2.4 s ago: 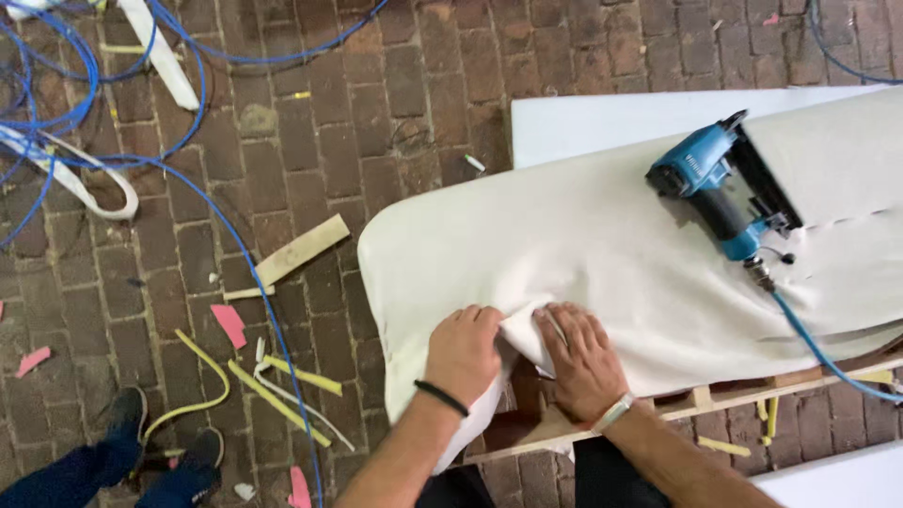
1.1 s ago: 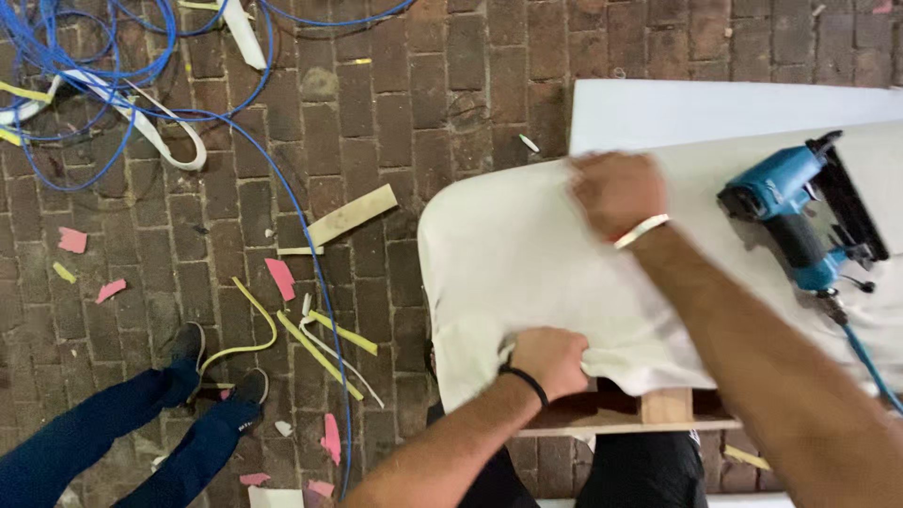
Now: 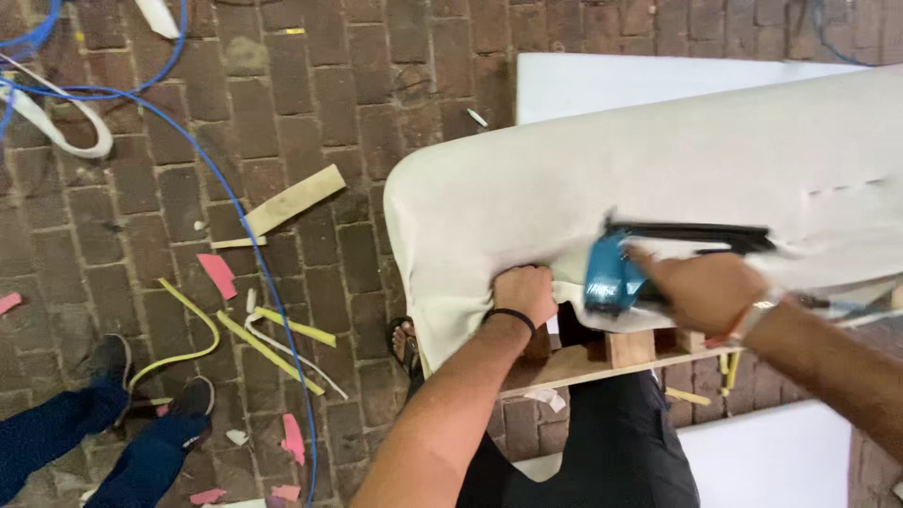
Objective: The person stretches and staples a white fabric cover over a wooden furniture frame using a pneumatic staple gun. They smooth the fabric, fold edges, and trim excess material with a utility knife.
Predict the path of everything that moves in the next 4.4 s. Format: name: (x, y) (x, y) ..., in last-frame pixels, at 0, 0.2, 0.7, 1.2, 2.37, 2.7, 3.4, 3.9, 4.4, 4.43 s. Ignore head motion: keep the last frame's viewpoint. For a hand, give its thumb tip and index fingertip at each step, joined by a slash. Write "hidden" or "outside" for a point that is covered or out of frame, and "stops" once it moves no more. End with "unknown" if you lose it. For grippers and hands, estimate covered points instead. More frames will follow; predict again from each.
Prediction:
blue pneumatic staple gun: (652, 268) (637, 272) (602, 269) (546, 272) (503, 292) (757, 179) (831, 190) stops
long white fabric cover: (635, 198) (638, 194) (631, 182) (621, 180) (608, 198) (639, 216) (682, 222) (687, 229) (689, 244) (688, 246)
left hand: (544, 299)/(542, 289) (545, 293)/(547, 281) (553, 292)/(550, 277) (559, 308)/(553, 298) (557, 311)/(561, 307) (545, 330)/(548, 301) (581, 280)/(590, 264) (611, 339)/(612, 325) (635, 229)/(658, 188) (640, 251)/(665, 212)
right hand: (673, 292)/(642, 243) (661, 300)/(616, 263) (624, 280)/(602, 256) (563, 276)/(542, 258) (540, 304)/(519, 275) (732, 215)/(768, 159) (660, 316)/(660, 272) (659, 335)/(647, 322) (648, 335)/(630, 319) (645, 337)/(628, 321)

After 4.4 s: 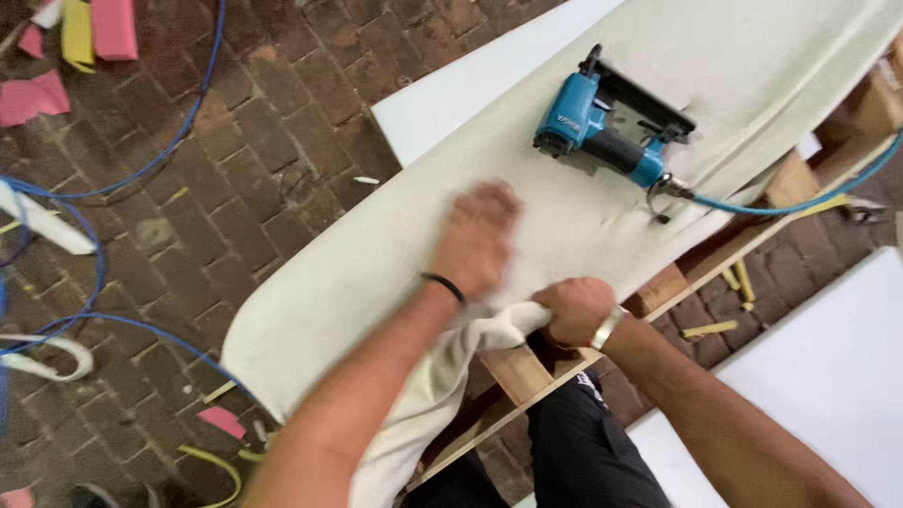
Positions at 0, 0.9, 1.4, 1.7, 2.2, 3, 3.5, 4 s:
blue pneumatic staple gun: (612, 124) (605, 136) (589, 260) (595, 283) (515, 291) (679, 221) (664, 228) (646, 230)
long white fabric cover: (550, 219) (535, 224) (530, 215) (533, 213) (525, 207) (548, 211) (545, 212) (535, 216)
left hand: (509, 246)/(512, 199) (564, 339)/(555, 286) (568, 349)/(560, 302) (571, 355)/(562, 310) (574, 352)/(564, 313) (570, 362)/(559, 311) (587, 286)/(581, 231) (593, 293)/(580, 249)
right hand: (553, 324)/(536, 313) (589, 178)/(616, 119) (619, 282)/(613, 261) (622, 301)/(615, 281) (541, 307)/(552, 284) (673, 251)/(690, 244) (659, 261)/(677, 252) (662, 248)/(624, 210)

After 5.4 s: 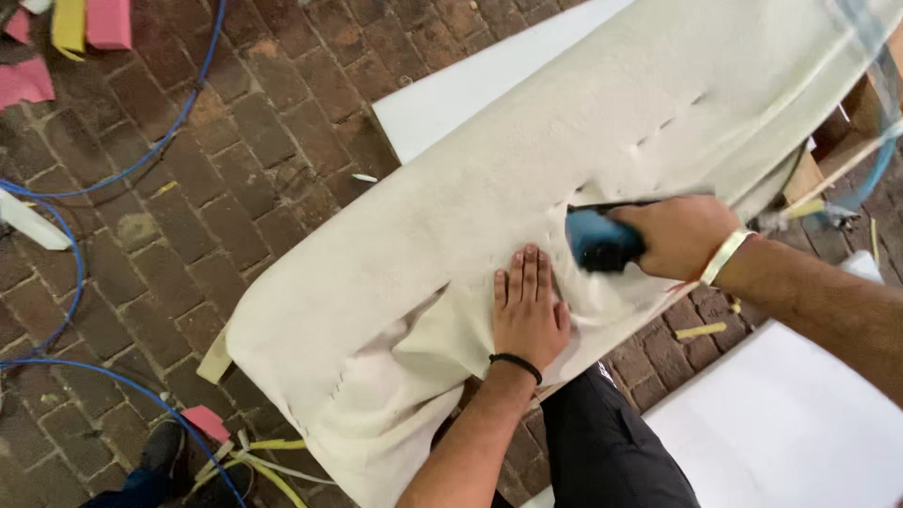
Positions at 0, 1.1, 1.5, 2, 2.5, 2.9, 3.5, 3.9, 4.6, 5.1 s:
blue pneumatic staple gun: (615, 236) (614, 207) (739, 199) outside outside outside outside outside outside outside
long white fabric cover: (543, 205) (625, 130) (578, 132) (729, 44) outside outside stops
left hand: (563, 302)/(540, 251) (515, 312)/(485, 255) (501, 275)/(448, 237) (674, 158)/(638, 136) (827, 33)/(794, 40) outside/(888, 26) outside outside outside outside
right hand: (640, 251)/(625, 224) (612, 239)/(600, 224) (703, 240)/(695, 223) outside outside outside outside outside outside outside

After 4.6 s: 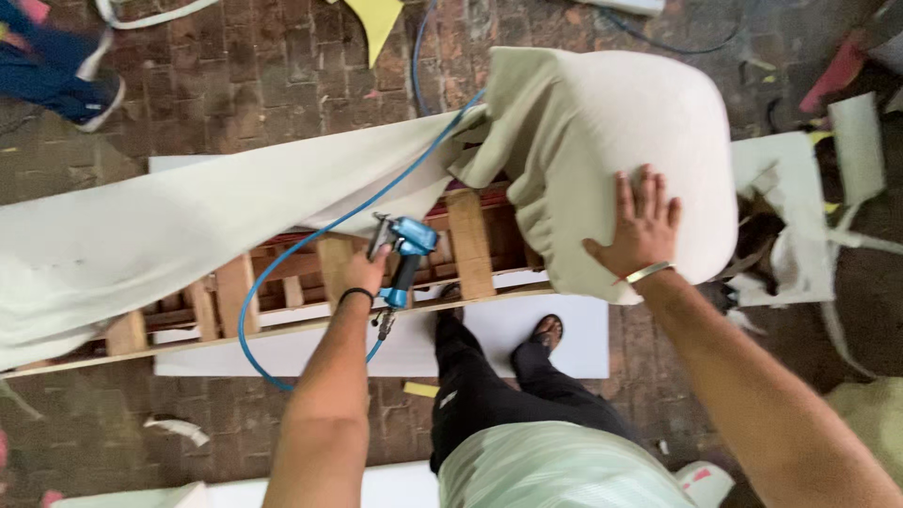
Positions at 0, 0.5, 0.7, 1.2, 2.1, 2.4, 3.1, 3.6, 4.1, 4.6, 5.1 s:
blue pneumatic staple gun: (401, 257) (385, 238) (386, 242) (377, 229) stops
left hand: (393, 237)/(377, 259) (372, 226)/(359, 235) (366, 235)/(357, 227) (556, 214)/(558, 193) (652, 182)/(647, 133) (670, 144)/(657, 105) (656, 121)/(634, 116) (616, 96)/(602, 105) outside outside outside
right hand: (586, 245)/(625, 172) (594, 250)/(639, 178) (593, 253)/(636, 181) (583, 259)/(609, 198) (770, 243)/(759, 229) (835, 164)/(825, 152) outside outside outside outside outside

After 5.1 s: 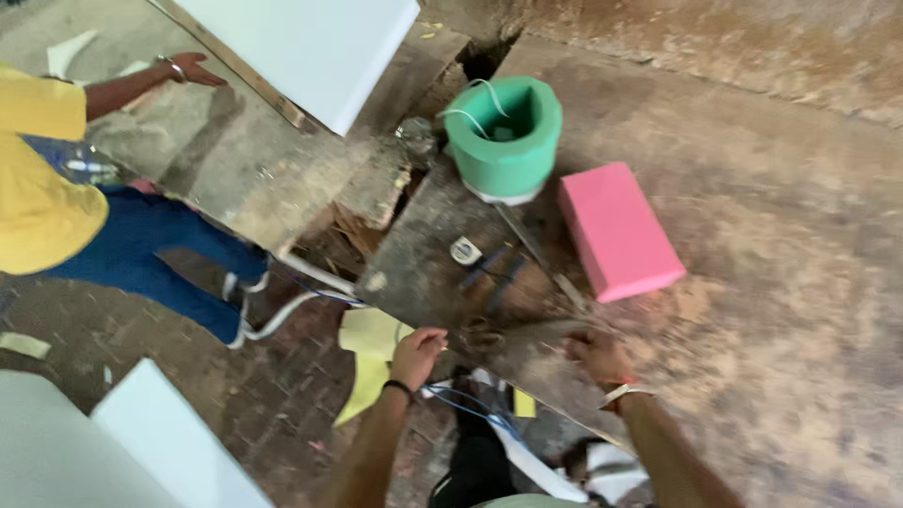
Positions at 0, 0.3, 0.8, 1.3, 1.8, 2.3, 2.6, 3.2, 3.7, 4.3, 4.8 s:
pink foam block: (621, 231) (621, 231) (630, 236) (677, 229) (671, 230) (653, 217) (653, 217) hidden hidden hidden hidden
green foam container: (504, 138) (504, 138) (504, 138) (517, 134) (545, 134) (545, 134) (545, 134) hidden hidden hidden hidden
left hand: (443, 337)/(446, 331) (437, 285)/(440, 277) (491, 273)/(485, 245) (504, 151)/(464, 133) (510, 256)/(504, 232) (474, 303)/(472, 281) (438, 333)/(436, 316) outside outside outside outside
right hand: (566, 342)/(564, 336) (532, 319)/(538, 305) (586, 298)/(604, 268) (638, 289)/(665, 236) (635, 293)/(666, 237) (541, 340)/(545, 320) (509, 343)/(516, 321) (418, 483)/(396, 463) outside outside outside

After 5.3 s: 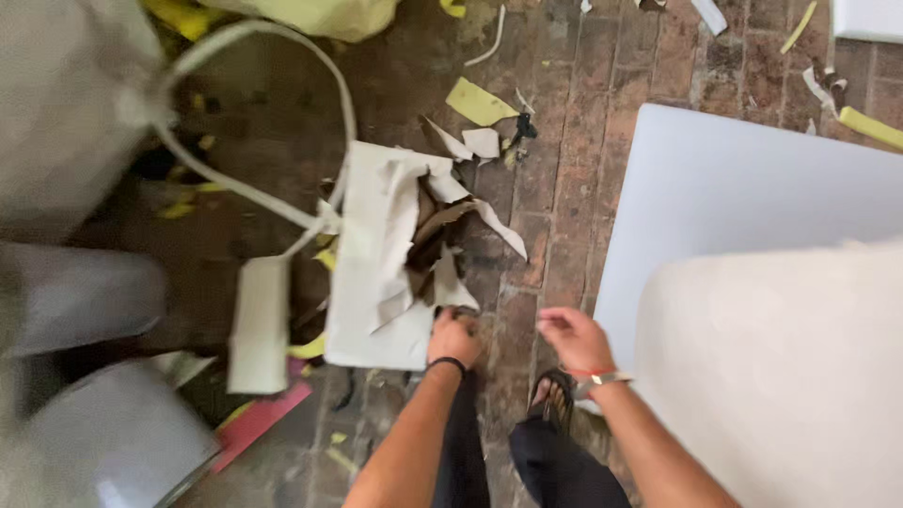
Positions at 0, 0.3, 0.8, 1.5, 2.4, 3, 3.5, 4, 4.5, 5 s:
black-handled staple puller: hidden (455, 242) (448, 239) (842, 460) outside outside outside outside outside outside
white and brown fabric scraps: (430, 240) (421, 216) (381, 225) stops
left hand: (478, 330)/(474, 322) (434, 254)/(431, 236) (357, 243)/(335, 232) (633, 246)/(643, 245) outside outside outside outside outside outside
right hand: (538, 320)/(538, 310) (446, 242)/(448, 231) (444, 235)/(445, 231) outside/(772, 457) outside outside outside outside outside outside

